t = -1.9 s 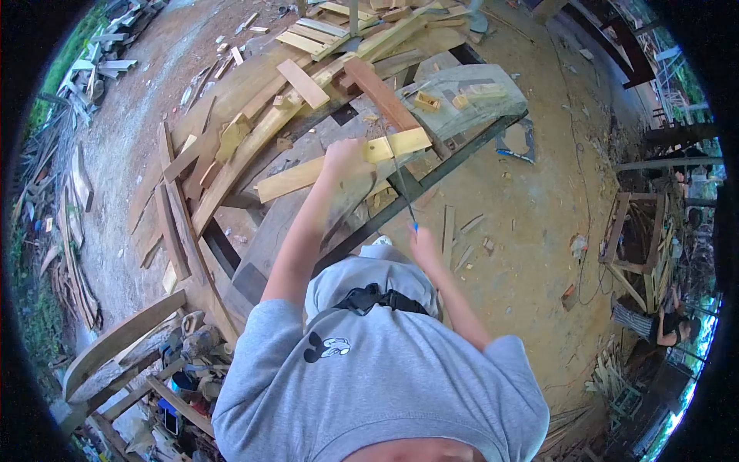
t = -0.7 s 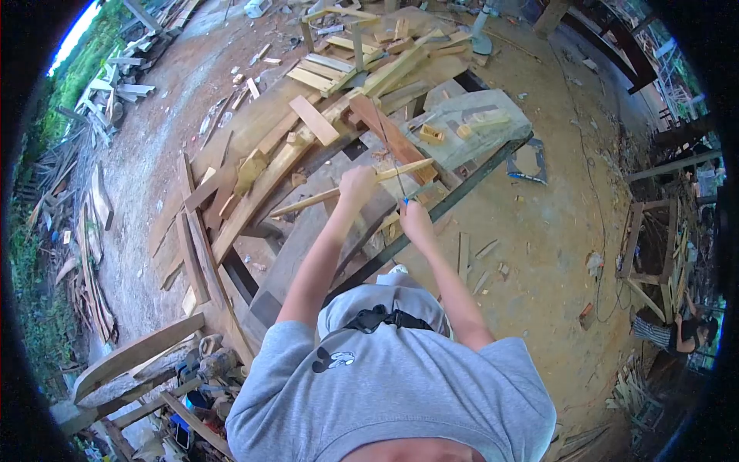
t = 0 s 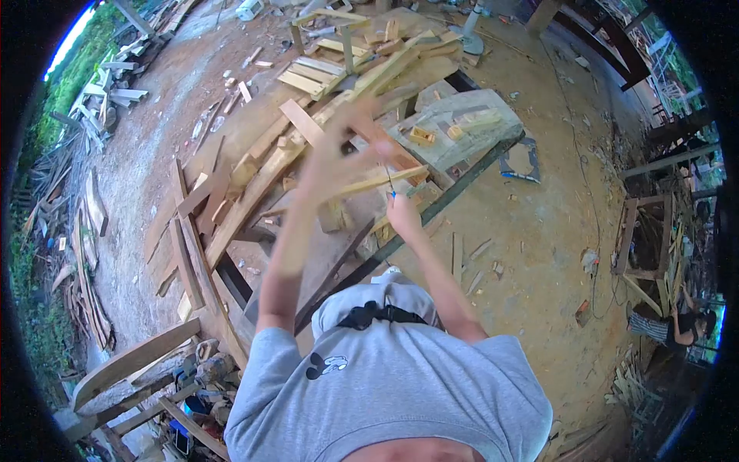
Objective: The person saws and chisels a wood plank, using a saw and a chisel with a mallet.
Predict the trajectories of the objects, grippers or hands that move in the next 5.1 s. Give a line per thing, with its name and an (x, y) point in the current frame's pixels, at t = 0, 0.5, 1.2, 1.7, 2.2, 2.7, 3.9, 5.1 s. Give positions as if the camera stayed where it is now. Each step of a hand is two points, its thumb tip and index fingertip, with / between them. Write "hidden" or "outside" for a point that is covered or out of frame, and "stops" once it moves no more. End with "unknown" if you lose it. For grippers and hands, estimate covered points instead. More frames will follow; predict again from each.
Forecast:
hacksaw with blue handle: (387, 174) (390, 181) (386, 182) (382, 166) (384, 177) (384, 174) (410, 241) (385, 176)
left hand: (386, 149)/(374, 114) (389, 152)/(364, 104) (379, 206)/(367, 179) (369, 194)/(363, 186) (365, 190)/(357, 184) (367, 190)/(359, 181) (365, 199)/(357, 178) (373, 189)/(362, 165)
right hand: (389, 194)/(393, 206) (391, 202)/(394, 212) (393, 203)/(399, 214) (390, 196)/(394, 205) (396, 216)/(400, 227) (395, 213)/(400, 222) (436, 296)/(439, 307) (401, 212)/(407, 218)

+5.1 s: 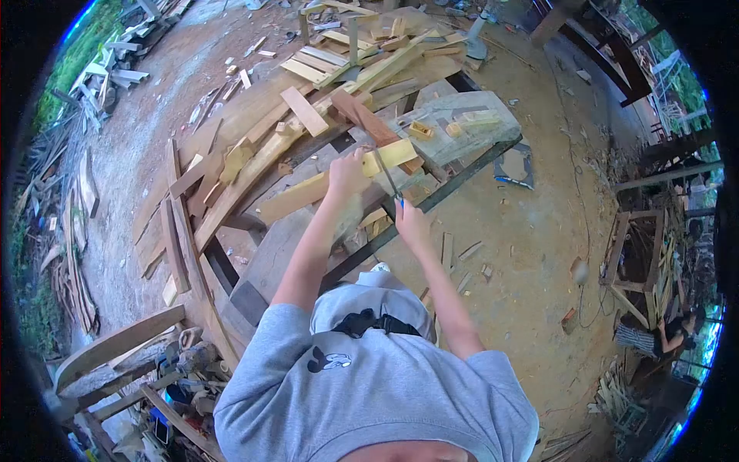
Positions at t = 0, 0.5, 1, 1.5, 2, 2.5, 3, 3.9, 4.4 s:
hacksaw with blue handle: (382, 165) (376, 153) (374, 150) (377, 156) (376, 152) (378, 155) (378, 164) stops

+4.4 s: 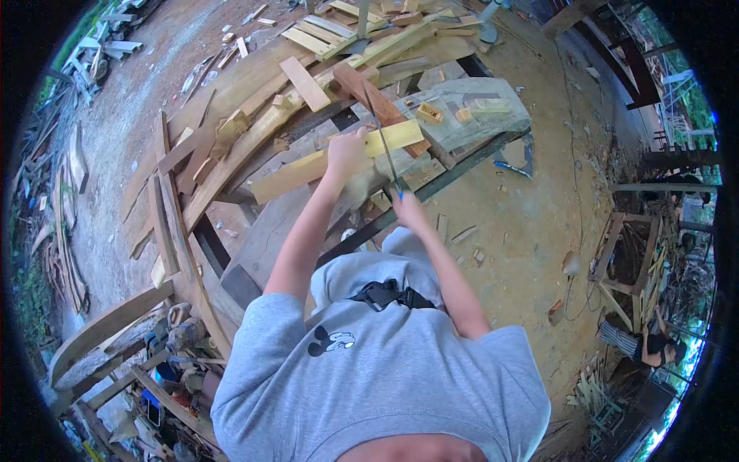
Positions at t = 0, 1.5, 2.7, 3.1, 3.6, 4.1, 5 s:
hacksaw with blue handle: (385, 143) (382, 135) (397, 177) (385, 140) stops
right hand: (391, 189)/(396, 203) (390, 186)/(392, 199) (403, 223)/(409, 236) (393, 183)/(400, 197) (392, 182)/(402, 197) (388, 180)/(399, 195) (388, 179)/(396, 191)

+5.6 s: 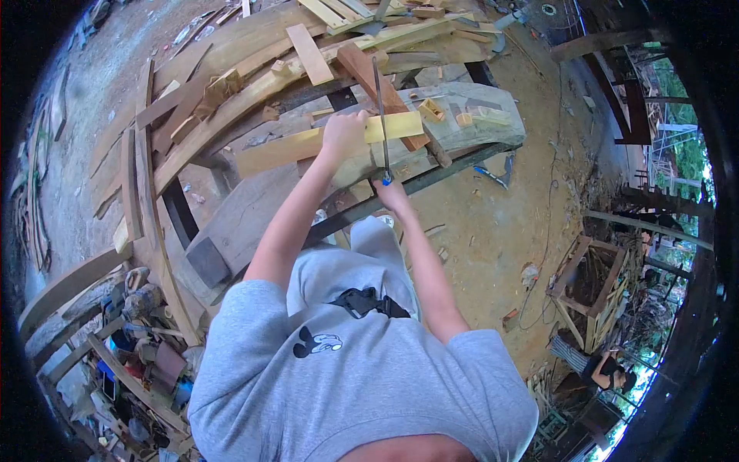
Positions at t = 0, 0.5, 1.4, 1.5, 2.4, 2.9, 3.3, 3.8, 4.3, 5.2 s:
hacksaw with blue handle: (382, 124) (382, 117) (382, 118) (384, 130) (381, 118) (383, 133) (387, 163) (385, 158) (384, 151) (380, 120)
right hand: (373, 183)/(380, 193) (374, 165)/(380, 184) (375, 179)/(379, 189) (380, 190)/(381, 200) (374, 174)/(377, 184) (379, 195)/(381, 204) (382, 225)/(387, 232) (380, 217)/(383, 221) (381, 209)/(385, 214) (376, 176)/(380, 186)

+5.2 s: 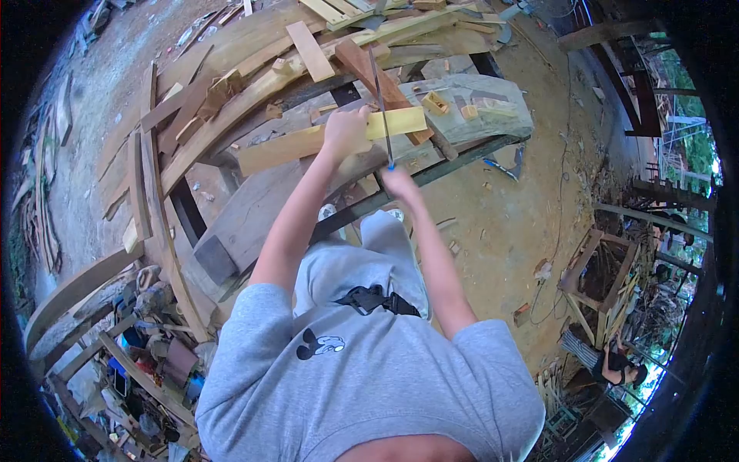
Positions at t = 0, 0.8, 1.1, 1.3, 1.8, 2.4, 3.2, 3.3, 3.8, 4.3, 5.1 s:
hacksaw with blue handle: (383, 114) (390, 154) (388, 147) (388, 146) (392, 163) (388, 141) (383, 133) (386, 147) (387, 136) (386, 124) (392, 136)
left hand: (366, 138)/(363, 117) (367, 139)/(364, 118) (367, 139)/(362, 118) (369, 138)/(364, 118) (365, 136)/(361, 117) (365, 138)/(361, 119) (366, 137)/(361, 116) (366, 140)/(362, 119) (372, 148)/(367, 129) (371, 151)/(367, 129) (378, 151)/(372, 130)
right hand: (381, 171)/(385, 181) (387, 213)/(391, 223) (387, 209)/(392, 217) (385, 207)/(389, 215) (391, 220)/(395, 225) (384, 206)/(390, 213) (386, 194)/(388, 203) (387, 213)/(388, 220) (382, 186)/(387, 191) (380, 173)/(380, 181) (391, 198)/(395, 208)

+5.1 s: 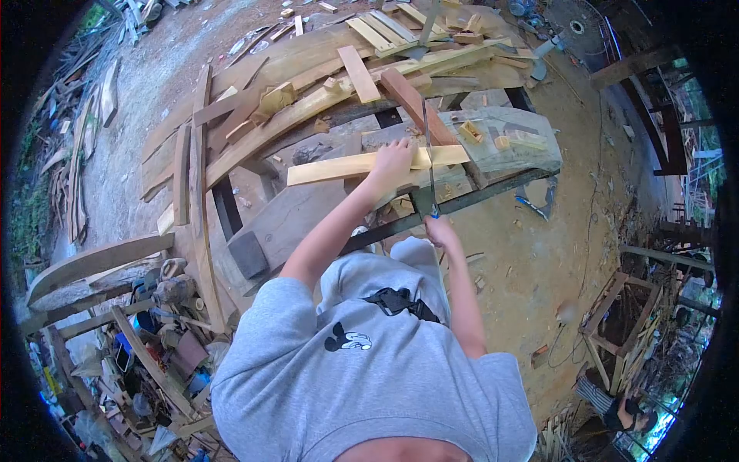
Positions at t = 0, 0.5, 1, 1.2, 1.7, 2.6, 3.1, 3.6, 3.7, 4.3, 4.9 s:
light yellow wood plank: (379, 163) (375, 155) (376, 150) (376, 148) (377, 149) (374, 156) (376, 164) (396, 153) stops
hacksaw with blue handle: (430, 161) (430, 157) (427, 125) (429, 156) (430, 159) (426, 154) (458, 166) (479, 162) (482, 167) (440, 152) (474, 83)
left hand: (416, 170)/(411, 150) (412, 159)/(403, 149) (409, 153)/(408, 149) (406, 151)/(404, 145) (407, 151)/(407, 145) (404, 151)/(401, 136) (407, 166)/(403, 134) (410, 115)/(417, 125) (413, 117)/(416, 125) (410, 106)/(413, 112) (491, 91)/(485, 87)
right hand: (424, 218)/(427, 229) (422, 210)/(424, 221) (423, 189)/(424, 200) (421, 210)/(424, 218) (422, 214)/(423, 224) (443, 243)/(444, 259) (451, 155)/(455, 172) (475, 152)/(467, 169) (477, 157)/(467, 172) (464, 143)/(457, 147) (488, 169)/(484, 156)

